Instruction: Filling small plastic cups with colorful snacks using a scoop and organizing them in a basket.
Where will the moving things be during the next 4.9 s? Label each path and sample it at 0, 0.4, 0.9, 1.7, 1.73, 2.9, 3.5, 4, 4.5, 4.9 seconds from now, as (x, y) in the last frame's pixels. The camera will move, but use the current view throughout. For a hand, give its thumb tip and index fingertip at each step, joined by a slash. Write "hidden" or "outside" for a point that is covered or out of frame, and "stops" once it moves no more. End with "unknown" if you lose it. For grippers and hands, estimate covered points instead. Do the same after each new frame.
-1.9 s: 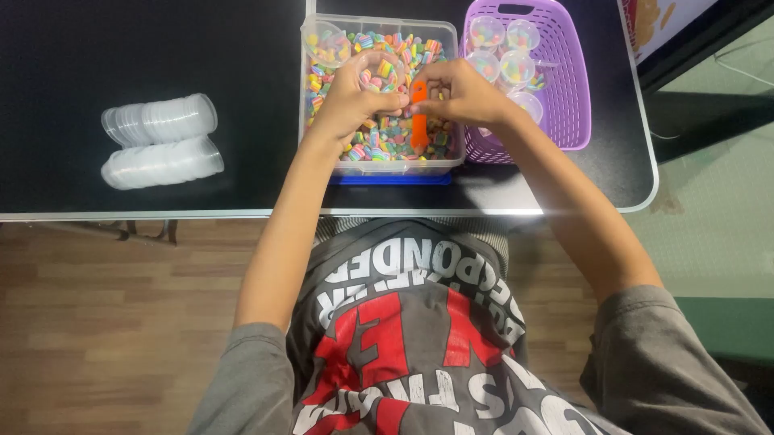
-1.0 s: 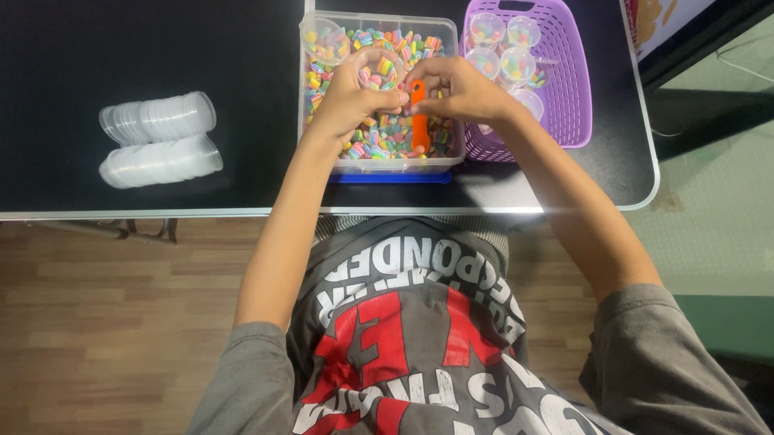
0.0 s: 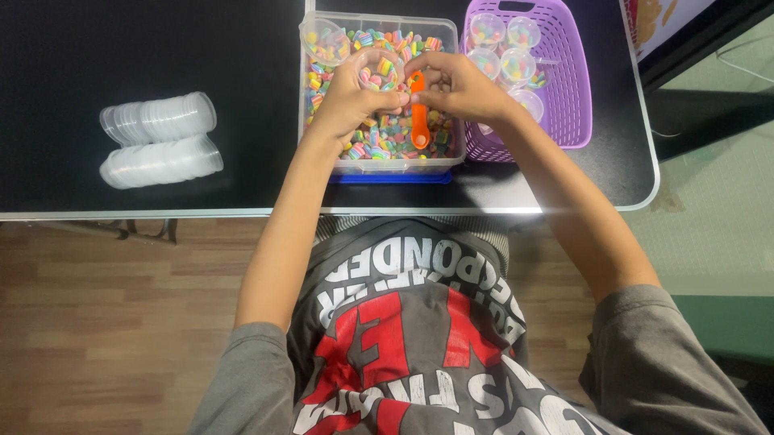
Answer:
orange plastic scoop: (418, 111) (425, 96) (442, 62) (432, 57) (431, 59) (437, 52) (414, 93) (418, 93) (421, 81) (424, 106)
clear plastic cup with hinged lid: (380, 73) (379, 73) (382, 74) (397, 97) (397, 97) (378, 71) stops
left hand: (409, 95)/(400, 66) (409, 97)/(389, 53) (411, 98)/(402, 74) (420, 121)/(408, 75) (420, 121)/(411, 77) (412, 92)/(398, 61) (409, 84)/(389, 55) (408, 86)/(390, 59) (404, 85)/(375, 48) (405, 84)/(374, 45)
right hand: (410, 99)/(403, 80) (416, 76)/(412, 63) (446, 32)/(448, 24) (435, 42)/(457, 32) (434, 44)/(457, 34) (449, 36)/(447, 28) (421, 77)/(414, 76) (428, 72)/(420, 76) (418, 75)/(423, 65) (425, 111)/(423, 98)

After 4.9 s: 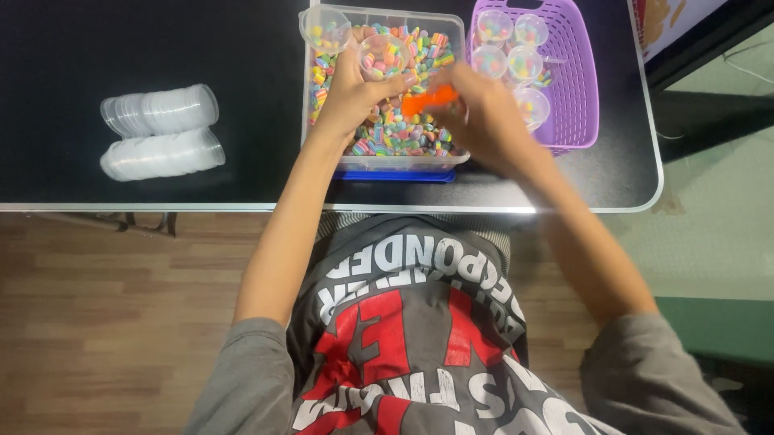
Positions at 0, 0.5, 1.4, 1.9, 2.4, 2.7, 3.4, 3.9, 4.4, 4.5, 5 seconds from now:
orange plastic scoop: (431, 99) (447, 147) (458, 133) stops
clear plastic cup with hinged lid: (383, 58) (385, 60) (419, 75) (472, 145) (472, 169) (474, 162) (467, 147) (466, 151) stops
left hand: (411, 76)/(381, 36) (412, 78)/(385, 42) (441, 102)/(423, 46) (483, 183)/(498, 115) (481, 213)/(476, 108) (474, 202)/(472, 120) (463, 178)/(455, 131) (451, 144)/(455, 140) (454, 152)/(458, 153) (453, 154)/(466, 155) (473, 163)/(476, 154)
right hand: (432, 105)/(429, 91) (447, 155)/(457, 149) (449, 169)/(490, 125) (453, 182)/(500, 120) (465, 197)/(510, 145) (464, 189)/(503, 138) (465, 179)/(485, 138) (464, 184)/(476, 143) (474, 179)/(478, 137) (472, 181)/(477, 138) (475, 180)/(479, 144)

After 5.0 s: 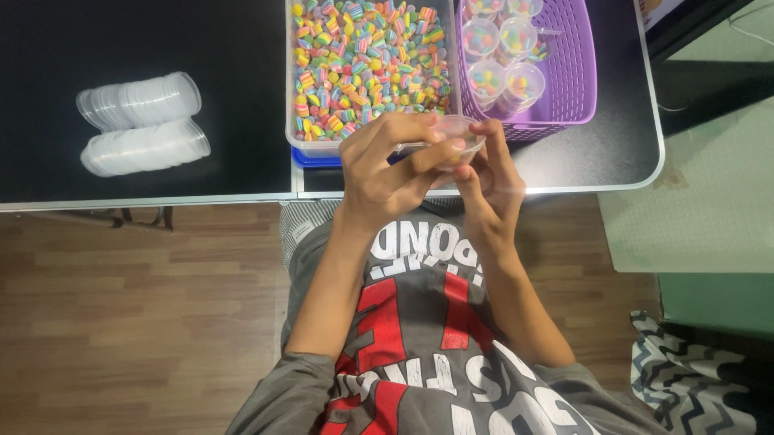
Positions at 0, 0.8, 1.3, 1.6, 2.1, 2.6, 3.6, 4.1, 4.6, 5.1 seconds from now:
clear plastic cup with hinged lid: (455, 143) (460, 146) (450, 157) (451, 163) (450, 160) (452, 155) (475, 158) (447, 128) (434, 113) (444, 116)
left hand: (465, 154)/(468, 144) (448, 158)/(464, 153) (456, 174)/(464, 161) (451, 172)/(460, 164) (449, 167)/(452, 153) (462, 166)/(461, 155) (460, 157)/(464, 162) (462, 174)/(437, 104) (449, 148)/(401, 79) (464, 144)/(438, 113)
right hand: (469, 170)/(473, 132) (465, 174)/(480, 130) (451, 179)/(470, 137) (456, 194)/(470, 138) (456, 180)/(471, 140) (462, 169)/(481, 136) (484, 156)/(506, 137) (467, 160)/(480, 131) (473, 118)/(510, 89) (467, 140)/(478, 107)

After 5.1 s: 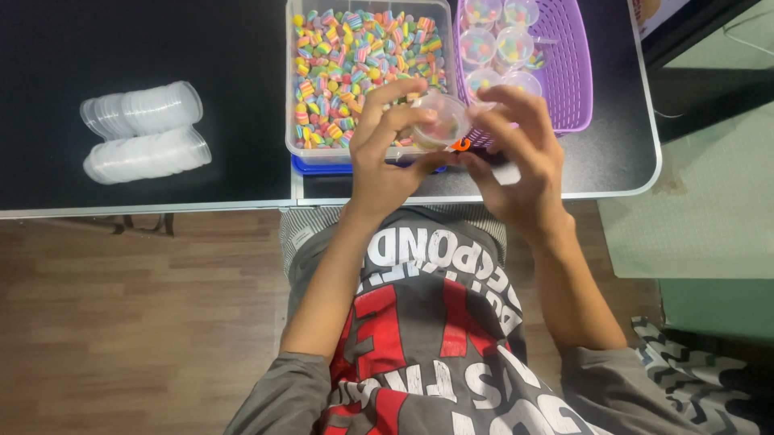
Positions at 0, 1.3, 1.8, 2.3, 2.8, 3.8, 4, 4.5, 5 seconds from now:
clear plastic cup with hinged lid: (439, 122) (586, 1) (558, 29) (545, 47) stops
left hand: (459, 150)/(433, 119) (434, 139)/(392, 78) (422, 134)/(389, 88) (420, 133)/(397, 94) (418, 128)/(401, 101) (382, 108)/(373, 93) (323, 110)/(314, 97) (202, 177)/(163, 137) (200, 170)/(180, 137)
right hand: (463, 145)/(473, 113) (569, 1)/outside (548, 39)/(567, 27) (539, 42)/(551, 49) (552, 67)/(544, 41) (577, 50)/(565, 14) (570, 61)/(578, 37) (427, 259)/(431, 254) (212, 187)/(200, 145)

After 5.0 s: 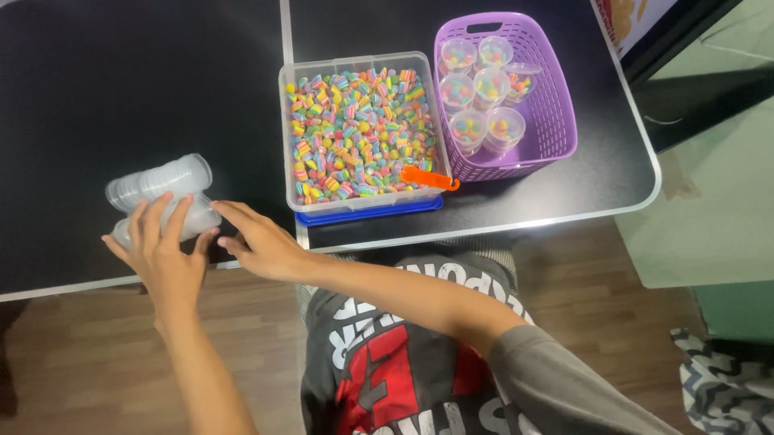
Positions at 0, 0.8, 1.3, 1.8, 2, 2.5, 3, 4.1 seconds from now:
orange plastic scoop: (429, 179) (429, 179) (429, 179) (429, 179) (429, 177) (428, 175) (422, 166) (401, 92)
clear plastic cup with hinged lid: (210, 213) (217, 216) (327, 175) (378, 148) (364, 144) (344, 132) stops
left hand: (212, 228)/(192, 200) (215, 222)/(192, 199) (367, 232)/(313, 157) (405, 173)/(388, 119) (397, 157)/(384, 126) (381, 135)/(365, 118) (382, 137)/(369, 124) (381, 140)/(369, 133)
right hand: (223, 242)/(210, 205) (219, 229)/(214, 230) (344, 198)/(328, 196) (375, 168)/(362, 165) (381, 172)/(364, 166) (433, 174)/(438, 163) (439, 141)/(434, 147) (422, 84)/(415, 75)

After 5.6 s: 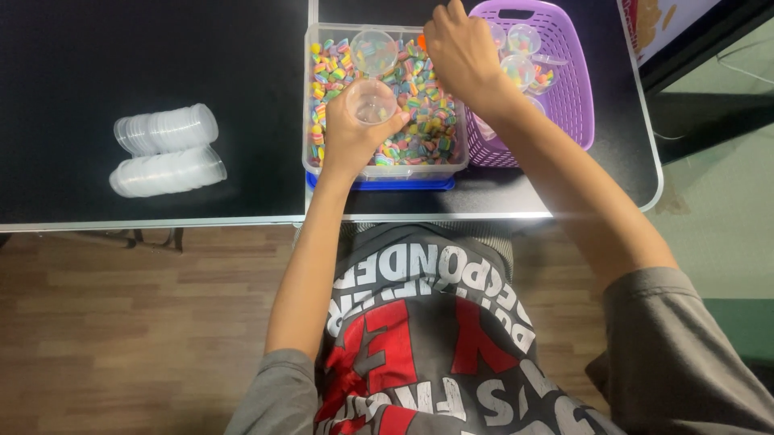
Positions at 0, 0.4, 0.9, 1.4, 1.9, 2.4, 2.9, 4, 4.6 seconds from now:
orange plastic scoop: (423, 42) (429, 75) (435, 76) (428, 96) (434, 102) (429, 113) (426, 106) (450, 86) (395, 100)
clear plastic cup with hinged lid: (371, 104) (371, 103) (372, 103) (372, 102) (372, 100) (373, 101) (375, 102) (375, 99) (388, 112)
left hand: (407, 109)/(395, 102) (407, 109)/(395, 104) (409, 110)/(395, 102) (409, 109)/(397, 101) (409, 110)/(396, 98) (410, 115)/(391, 95) (411, 108)/(398, 98) (411, 106)/(395, 95) (424, 127)/(404, 96)
right hand: (451, 50)/(442, 36) (447, 71)/(447, 71) (448, 67)/(456, 72) (444, 87)/(453, 99) (452, 97)/(461, 111) (437, 117)/(446, 112) (441, 99)/(450, 106) (461, 86)/(470, 85) (411, 93)/(418, 90)

